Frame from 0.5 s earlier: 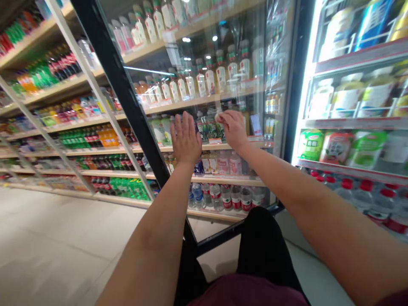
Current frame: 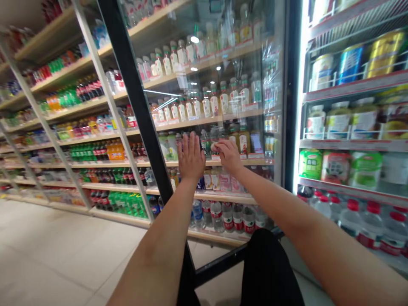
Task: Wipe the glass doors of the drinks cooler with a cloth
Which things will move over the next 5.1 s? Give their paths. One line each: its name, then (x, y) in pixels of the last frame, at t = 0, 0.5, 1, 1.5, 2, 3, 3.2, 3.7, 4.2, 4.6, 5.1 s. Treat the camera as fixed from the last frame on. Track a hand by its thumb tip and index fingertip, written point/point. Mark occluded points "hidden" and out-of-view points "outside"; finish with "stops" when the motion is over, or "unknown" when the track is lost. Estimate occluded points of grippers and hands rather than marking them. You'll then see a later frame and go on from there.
small white cloth: (215, 148) (220, 133) (234, 131) (246, 136) (253, 133) (224, 137) (221, 132) (214, 134) (213, 142) (213, 139) (209, 137)
left hand: (202, 151)/(198, 135) (202, 152)/(198, 136) (203, 152)/(198, 136) (202, 152)/(198, 135) (202, 153)/(199, 134) (202, 153)/(199, 135) (202, 153)/(199, 135) (203, 153)/(200, 135) (203, 153)/(200, 135) (203, 162)/(200, 146) (201, 164)/(198, 149)
right hand: (219, 147)/(212, 145) (225, 138)/(219, 134) (236, 136)/(231, 132) (247, 138)/(244, 135) (253, 135)/(250, 135) (228, 138)/(223, 134) (224, 135)/(219, 133) (218, 138)/(212, 135) (217, 142)/(211, 137) (217, 141)/(210, 136) (211, 136)/(204, 135)

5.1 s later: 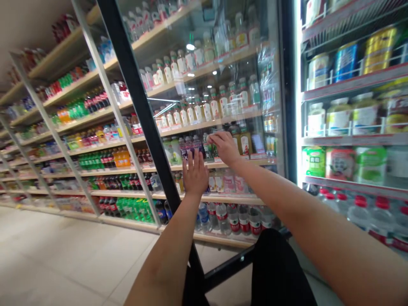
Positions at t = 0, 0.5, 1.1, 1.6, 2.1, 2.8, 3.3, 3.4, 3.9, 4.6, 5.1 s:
small white cloth: (211, 139) (206, 132) (204, 140) (206, 138) (218, 129) (223, 129) (223, 133) (221, 140) (220, 142) (227, 141) (225, 140)
right hand: (213, 138)/(207, 138) (211, 135)/(203, 135) (207, 140)/(200, 140) (210, 139)/(203, 140) (219, 133)/(213, 134) (227, 132)/(221, 134) (228, 136)/(221, 137) (226, 139)/(220, 141) (224, 142)/(218, 144) (231, 141)/(225, 141) (225, 142)/(223, 139)

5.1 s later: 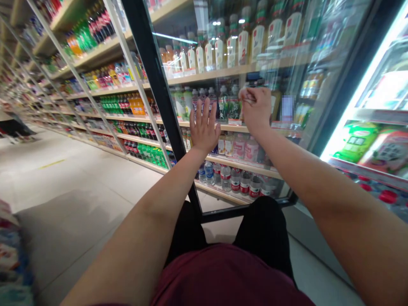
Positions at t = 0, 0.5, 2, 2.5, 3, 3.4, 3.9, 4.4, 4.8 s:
small white cloth: (245, 94) (233, 94) (216, 109) (212, 114) (222, 123) (222, 126) (218, 117) (211, 105) (215, 102)
left hand: (220, 124)/(217, 104) (236, 114)/(239, 98) (216, 106)/(221, 95) (213, 124)/(219, 112) (221, 130)/(229, 121) (222, 133)/(229, 123) (220, 128)/(226, 117) (216, 116)/(219, 105) (219, 116)/(223, 103)
right hand: (244, 97)/(243, 93) (249, 81)/(244, 74) unknown

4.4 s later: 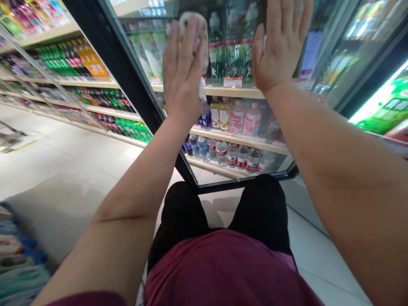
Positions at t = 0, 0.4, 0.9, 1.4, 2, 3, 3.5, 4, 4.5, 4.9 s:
small white cloth: (194, 41) (201, 33) (199, 11) (207, 46) (197, 55) (184, 49) (215, 66) (216, 50) (214, 24) (211, 3)
left hand: (204, 68)/(208, 42) (209, 66)/(216, 38) (214, 61)/(219, 18) (210, 72)/(220, 44) (202, 79)/(210, 52) (192, 82)/(202, 42) (207, 81)/(228, 53) (212, 74)/(232, 46) (215, 66)/(232, 36) (213, 52)/(232, 15)
right hand: (259, 26)/outside (259, 28)/outside (261, 35)/outside (259, 32)/outside (261, 34)/outside (255, 36)/outside stops

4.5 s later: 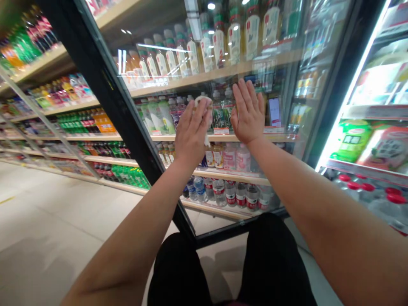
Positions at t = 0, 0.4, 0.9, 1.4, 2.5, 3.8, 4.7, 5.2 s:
small white cloth: (203, 110) (201, 101) (213, 122) (210, 106) (205, 111) (173, 114) (179, 136) (187, 142)
left hand: (206, 131)/(216, 114) (204, 123)/(214, 105) (210, 137)/(224, 125) (200, 117)/(216, 100) (196, 124)/(214, 109) (178, 134)/(187, 115) (182, 150)/(188, 131) (199, 158)/(200, 137)
right hand: (232, 110)/(231, 87) (232, 110)/(231, 88) (240, 89)/(242, 62) (243, 88)/(245, 63) (244, 93)/(244, 66) (245, 91)/(244, 62) stops

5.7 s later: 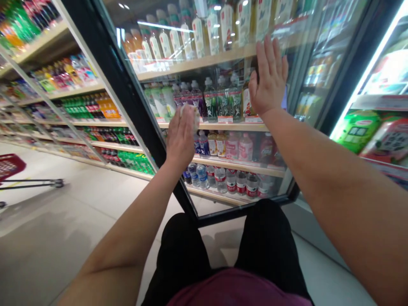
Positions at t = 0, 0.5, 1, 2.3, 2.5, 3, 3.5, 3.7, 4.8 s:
small white cloth: (190, 119) (189, 104) (195, 103) (219, 115) (217, 106) (220, 98) (221, 106) (227, 121) (221, 114)
left hand: (187, 128)/(191, 106) (190, 124)/(198, 103) (197, 124)/(208, 102) (212, 129)/(229, 114) (211, 124)/(227, 108) (215, 120)/(231, 104) (216, 125)/(232, 111) (218, 131)/(233, 122) (215, 124)/(219, 103)
right hand: (255, 75)/(252, 41) (255, 75)/(255, 44) (255, 75)/(253, 43) (254, 73)/(257, 45) (254, 73)/(257, 45) (254, 73)/(258, 45) (253, 75)/(257, 46) (253, 75)/(256, 45) (227, 124)/(218, 99)

